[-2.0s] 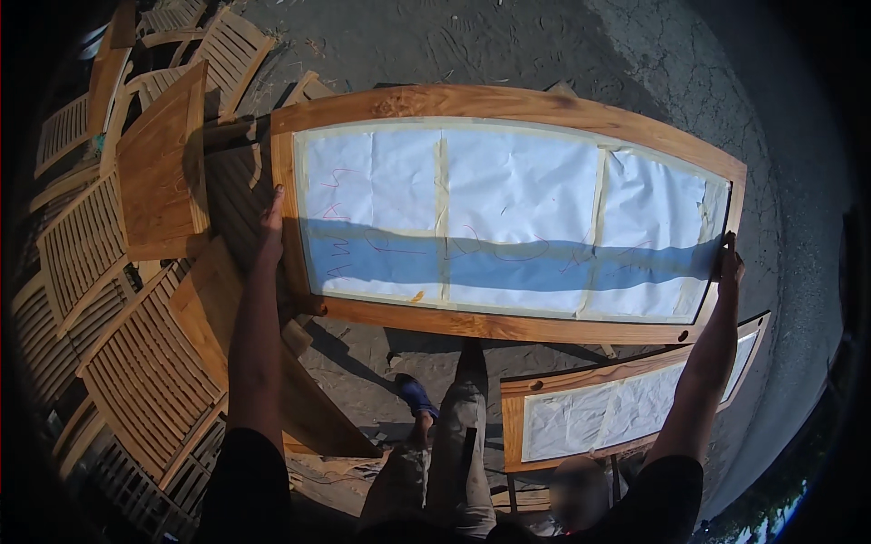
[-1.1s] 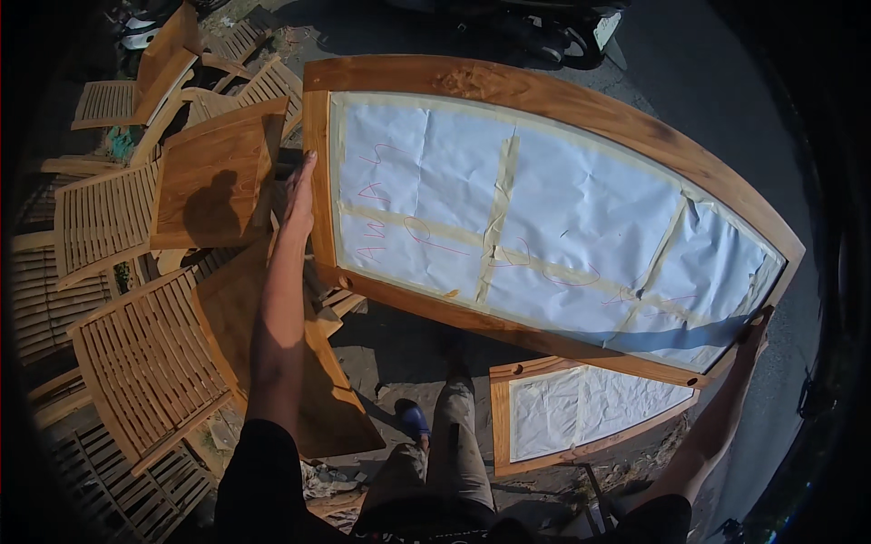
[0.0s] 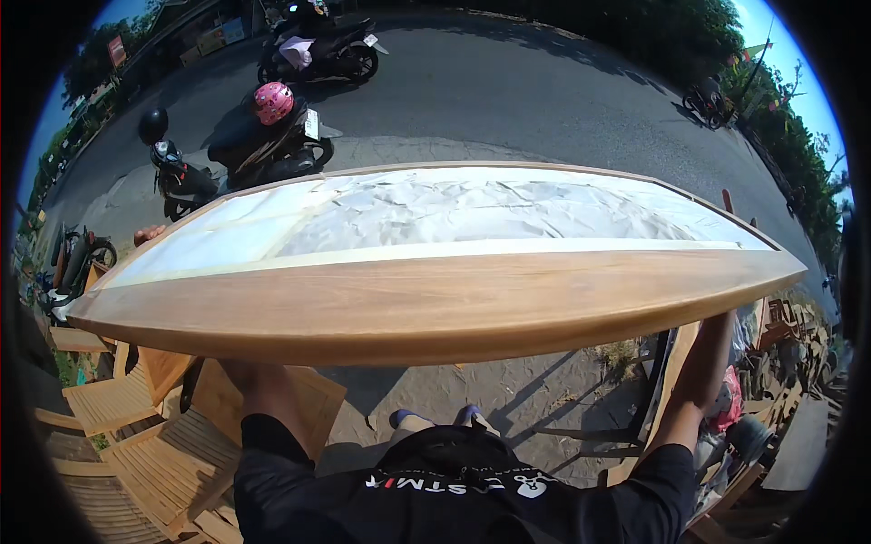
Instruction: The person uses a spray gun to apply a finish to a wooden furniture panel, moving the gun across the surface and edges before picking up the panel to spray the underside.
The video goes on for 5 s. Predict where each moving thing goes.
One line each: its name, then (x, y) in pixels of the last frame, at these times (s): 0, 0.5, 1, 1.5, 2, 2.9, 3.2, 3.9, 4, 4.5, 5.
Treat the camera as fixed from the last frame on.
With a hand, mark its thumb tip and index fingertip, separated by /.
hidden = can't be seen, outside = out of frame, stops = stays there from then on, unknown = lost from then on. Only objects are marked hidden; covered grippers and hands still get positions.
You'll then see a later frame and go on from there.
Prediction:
large paper-masked wooden panel: (442, 238) (438, 283) (419, 304) (462, 305) (478, 296) (479, 292) (477, 289) (491, 274) (499, 260) stops
left hand: (169, 255)/(172, 224) (300, 253)/(303, 238) (333, 252)/(335, 242) (357, 267)/(355, 262) (375, 271)/(369, 277) (383, 264)/(373, 271) (385, 264)/(370, 270) (445, 305)/(439, 290) (467, 317)/(464, 305) (478, 412)/(474, 411) (551, 446)/(543, 445)
right hand: (748, 236)/(728, 223) (629, 221)/(618, 235) (548, 264)/(554, 279) (595, 258)/(598, 275) (586, 246)/(588, 261) (584, 246)/(589, 257) (581, 248)/(586, 257) (581, 411)/(581, 415) (557, 439)/(556, 443) (492, 494)/(489, 498) (555, 537)/(547, 539)

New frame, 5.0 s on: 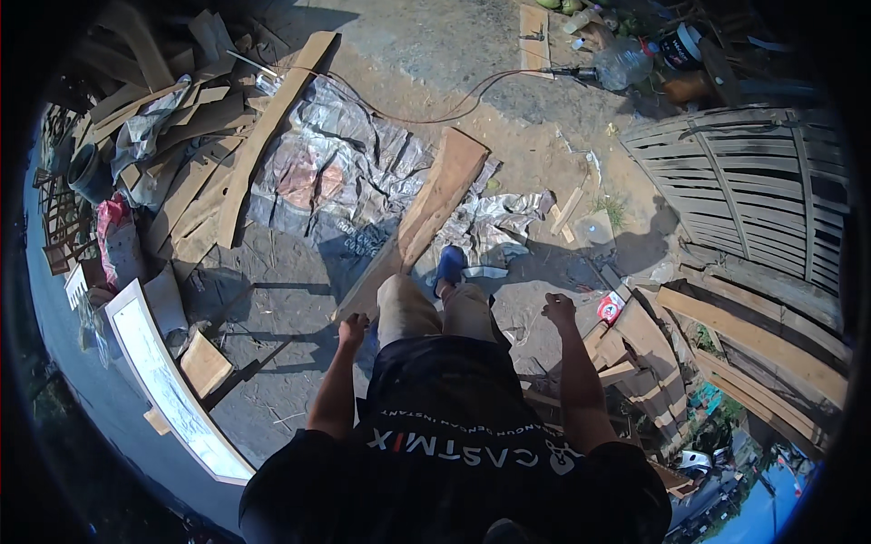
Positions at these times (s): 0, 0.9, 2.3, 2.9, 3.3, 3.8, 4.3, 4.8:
air blow gun with thin nozzle: (533, 37) (533, 37) (533, 37) (533, 37) (533, 37) (519, 33) (508, 72) (377, 181)
red air hose: (435, 118) (435, 118) (437, 162) (433, 177) (443, 177) (442, 158) (453, 156) (371, 204)
left hand: (362, 320)/(362, 326) (539, 72)/(535, 67) (539, 100)/(534, 99) (522, 114)/(516, 113) (519, 108)/(514, 108) (510, 92)/(501, 95) (510, 106)/(500, 112) (419, 207)/(403, 217)
right hand: (539, 298)/(541, 302) (567, 71)/(565, 82) (582, 85)/(583, 89) (577, 95)/(583, 99) (533, 57)/(532, 50) (526, 40)/(523, 37) (513, 81)/(502, 81) (397, 197)/(387, 192)

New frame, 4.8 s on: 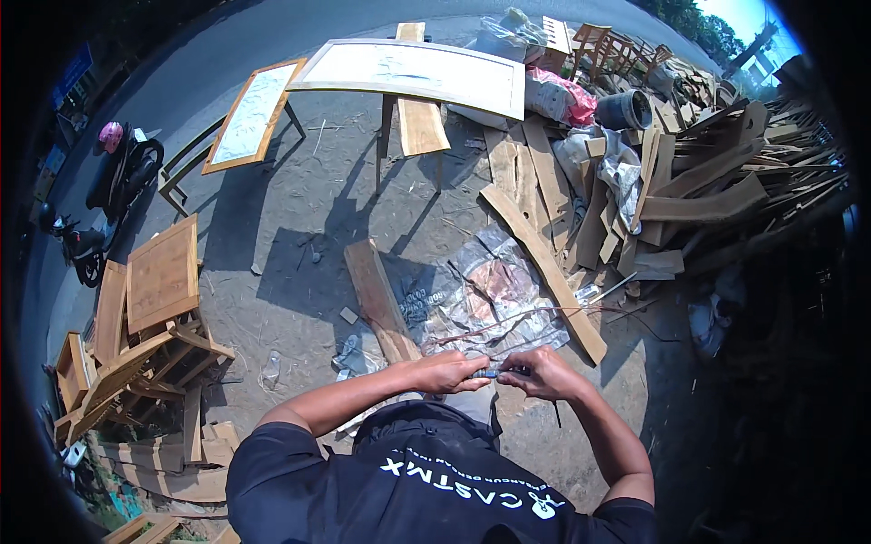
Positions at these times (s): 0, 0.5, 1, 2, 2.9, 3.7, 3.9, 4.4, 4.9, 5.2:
large paper-masked wooden panel: (408, 71) (408, 71) (408, 71) (408, 71) (408, 71) (408, 71) (408, 71) (408, 71) (408, 71) (382, 71)
air blow gun with thin nozzle: (520, 373) (505, 164) (538, 122) (387, 47) (374, 34) (470, 50) (509, 49) (407, 29) (361, 21) (322, 49)
red air hose: (470, 335) (461, 236) (511, 196) (413, 106) (415, 75) (461, 102) (466, 111) (430, 71) hidden hidden
left hand: (486, 385)/(481, 371) (484, 183)/(491, 216) (366, 187)/(372, 197) (302, 178)/(306, 189) outside outside (407, 32)/(413, 34) (394, 59)/(392, 49) (334, 59)/(327, 54) (286, 80)/(282, 84)
right hand: (503, 378)/(506, 372) (533, 152)/(490, 150) (532, 117)/(537, 130) (376, 53)/(390, 62) (369, 35)/(379, 41) (468, 44)/(475, 57) (498, 43)/(505, 55) (405, 28)/(415, 35) (355, 24)/(365, 29) (320, 47)/(330, 52)

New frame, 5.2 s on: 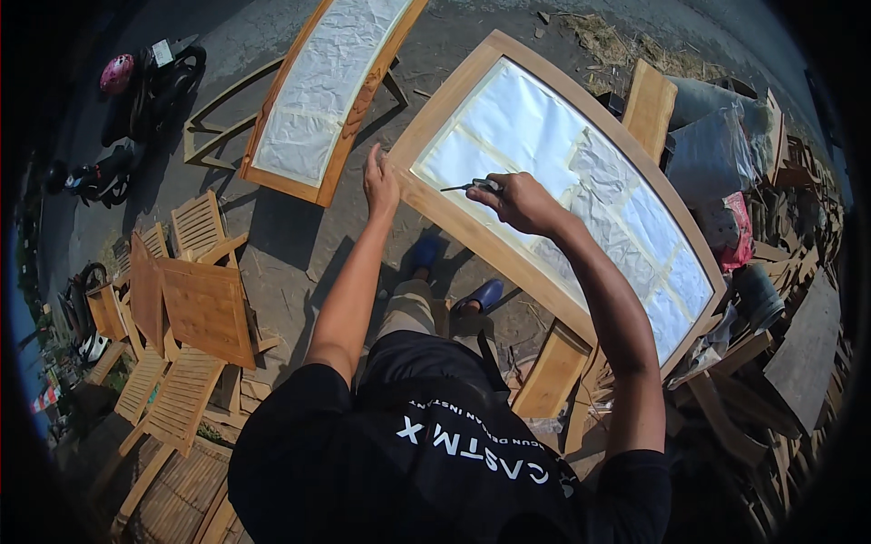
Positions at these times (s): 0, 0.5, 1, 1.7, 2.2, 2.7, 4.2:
large paper-masked wooden panel: (572, 197) (567, 208) (579, 216) (589, 213) stops
air blow gun with thin nozzle: (483, 186) (480, 243) (617, 393) (671, 419) (709, 335) (662, 218) (585, 120)
red air hose: hidden hidden (545, 445) (583, 452) (612, 407) hidden hidden
left hand: (384, 154)/(375, 143) (370, 165)/(378, 156) (412, 155)/(393, 135) (565, 279)/(586, 259) (627, 286)/(645, 264) (603, 207)/(611, 174) (472, 85)/(459, 64)
right hand: (479, 182)/(498, 189) (471, 251)/(496, 255) (612, 383)/(609, 393) (669, 413)/(662, 417) (709, 327)/(698, 335) (662, 217)/(661, 227) (579, 127)/(588, 139)

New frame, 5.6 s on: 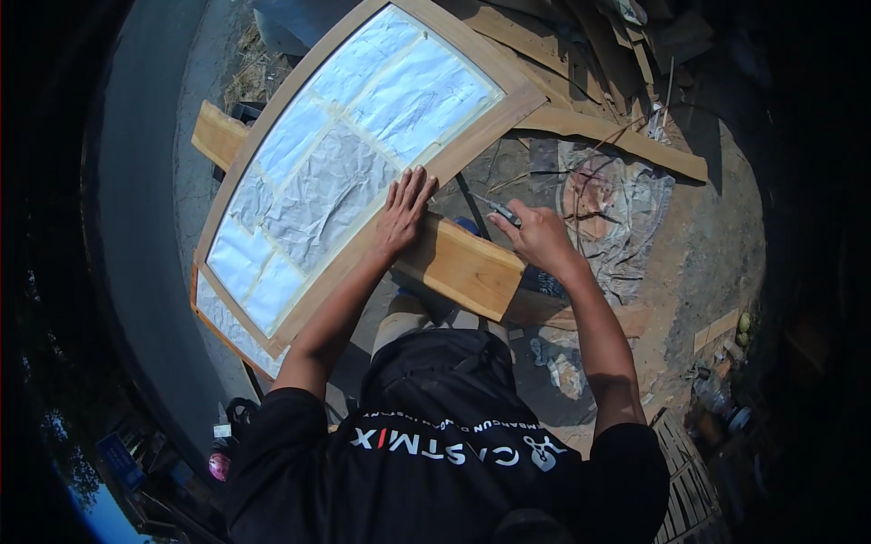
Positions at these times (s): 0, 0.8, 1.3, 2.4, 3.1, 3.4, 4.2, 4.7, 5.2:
air blow gun with thin nozzle: (505, 214) (334, 366) (363, 309) (649, 83) outside outside (524, 45) (620, 162) (687, 382)
red air hose: (544, 292) (409, 386) hidden (711, 216) (609, 6) outside outside (717, 182) (730, 327)
left hand: (422, 207)/(431, 176) (365, 384)/(345, 376) (409, 413)/(399, 406) (568, 278)/(559, 278) (570, 182)/(570, 187) (552, 170)/(551, 183) (589, 51)/(571, 61) (689, 176)/(667, 178) (715, 340)/(709, 343)
right hand: (493, 222)/(510, 220) (326, 388)/(332, 372) (347, 342)/(372, 324) (656, 92)/(651, 105) outside outside (532, 19)/(529, 33) (666, 171)/(640, 188) (702, 402)/(701, 391)

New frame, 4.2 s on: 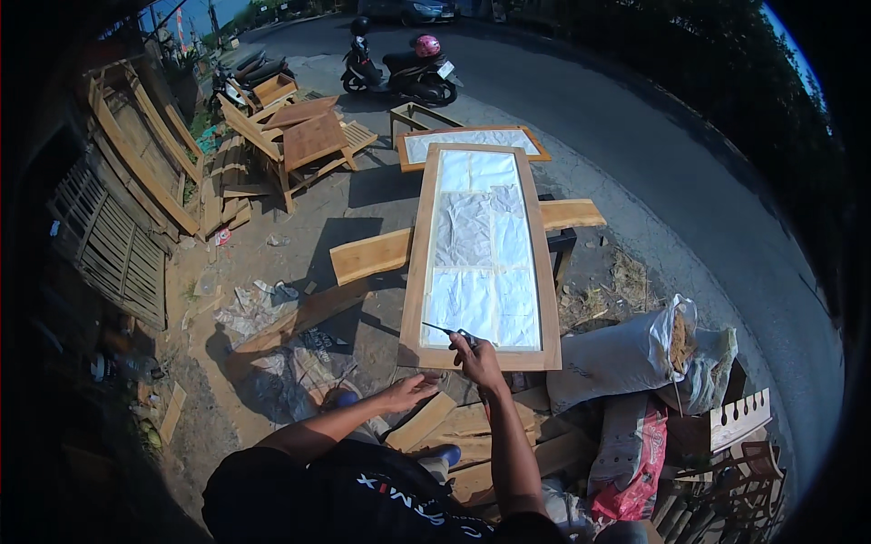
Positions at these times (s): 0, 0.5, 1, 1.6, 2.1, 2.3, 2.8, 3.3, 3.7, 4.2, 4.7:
air blow gun with thin nozzle: (463, 337) (367, 294) (222, 273) (209, 282) (174, 350) (176, 377) (181, 395) (181, 395) (181, 395) (181, 395) hidden
spray gun with black cup: hidden hidden (158, 370) (158, 370) (158, 370) (158, 370) (158, 370) (159, 369) (130, 293) (117, 224) (150, 253)
red air hose: (487, 415) (297, 372) (213, 326) (190, 321) (175, 353) (173, 364) (169, 374) (169, 367) (144, 338) (125, 280) (155, 294)
left hand: (434, 387)/(437, 377) (322, 338)/(333, 331) (218, 312)/(218, 310) (177, 325)/(180, 327) (173, 348)/(177, 351) (171, 360)/(173, 359) (168, 372)/(170, 371) (167, 365)/(170, 364) (144, 335)/(145, 333) (137, 287)/(140, 283) (157, 304)/(169, 310)
right hand: (468, 328)/(466, 337) (347, 286)/(349, 286) (206, 263)/(208, 273) (199, 285)/(204, 284) (169, 353)/(167, 348) (171, 377)/(169, 374) (166, 385)/(162, 378) (163, 364)/(162, 364) (134, 305)/(131, 300) (118, 238)/(121, 233) (149, 267)/(154, 270)

